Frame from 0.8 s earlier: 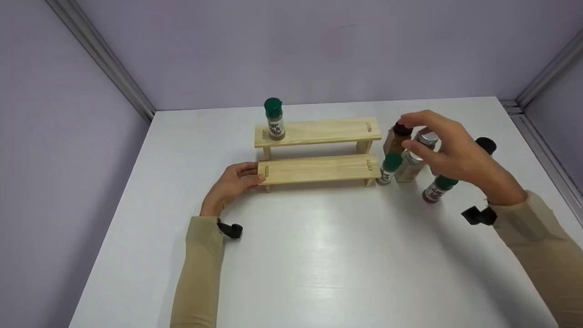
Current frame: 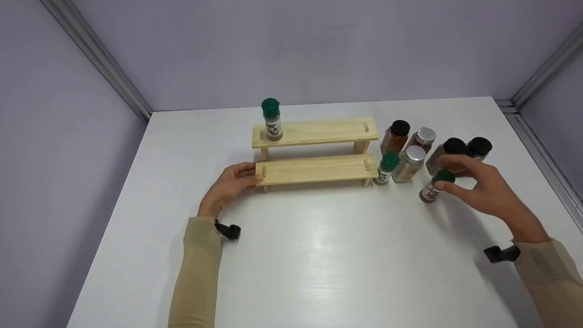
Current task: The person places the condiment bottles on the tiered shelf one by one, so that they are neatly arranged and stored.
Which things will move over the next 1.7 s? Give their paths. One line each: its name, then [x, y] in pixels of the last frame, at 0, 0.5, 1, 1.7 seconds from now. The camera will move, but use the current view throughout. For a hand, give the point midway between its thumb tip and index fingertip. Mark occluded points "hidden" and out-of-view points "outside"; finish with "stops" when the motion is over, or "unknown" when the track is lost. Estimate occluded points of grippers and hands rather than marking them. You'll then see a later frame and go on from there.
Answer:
green-capped bottle of red spice: [436, 187] [437, 187] [445, 172] [417, 145]
right hand: [437, 172] [439, 178] [448, 163] [421, 135]

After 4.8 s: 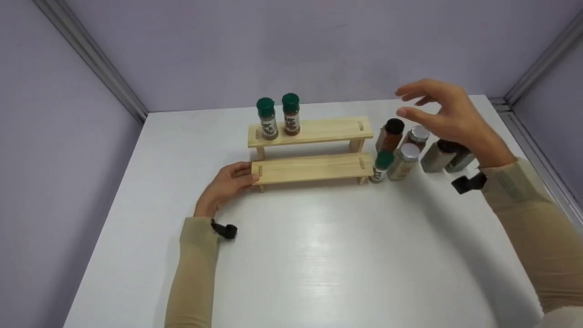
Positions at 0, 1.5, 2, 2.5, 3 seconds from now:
black-capped jar of dark green herbs: [460, 160] [465, 153] [479, 143] [490, 122] [447, 110]
right hand: [396, 104] [466, 147] [479, 134] [493, 112] [449, 99]

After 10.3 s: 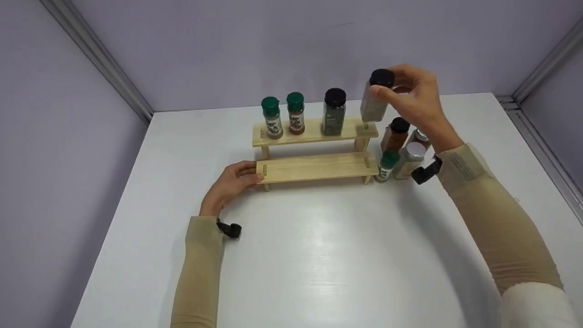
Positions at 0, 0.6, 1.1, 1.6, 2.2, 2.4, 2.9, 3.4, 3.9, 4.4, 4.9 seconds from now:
black-capped jar of gray-beige powder: [377, 96] [362, 108] stops
silver-capped jar of cream powder: [409, 160] [409, 160] [409, 160] [409, 160] [409, 160] [409, 160] [408, 160] [410, 162] [424, 152] [426, 138] [380, 130]
right hand: [374, 84] [359, 96] [357, 98] [375, 91] [413, 123] [413, 136] [412, 151] [411, 152] [427, 142] [431, 125] [380, 118]

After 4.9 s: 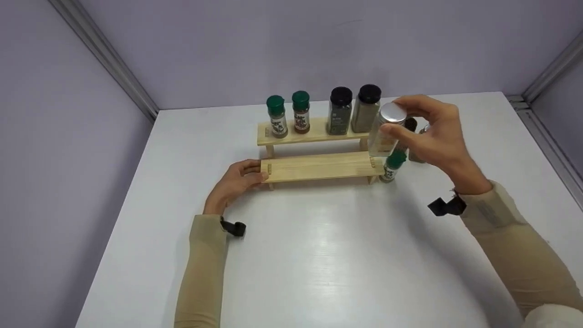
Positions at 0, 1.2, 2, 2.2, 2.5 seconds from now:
silver-capped jar of cream powder: [386, 129] [290, 148] [280, 156] stops
right hand: [387, 117] [286, 137] [275, 147] [276, 146] [291, 135]

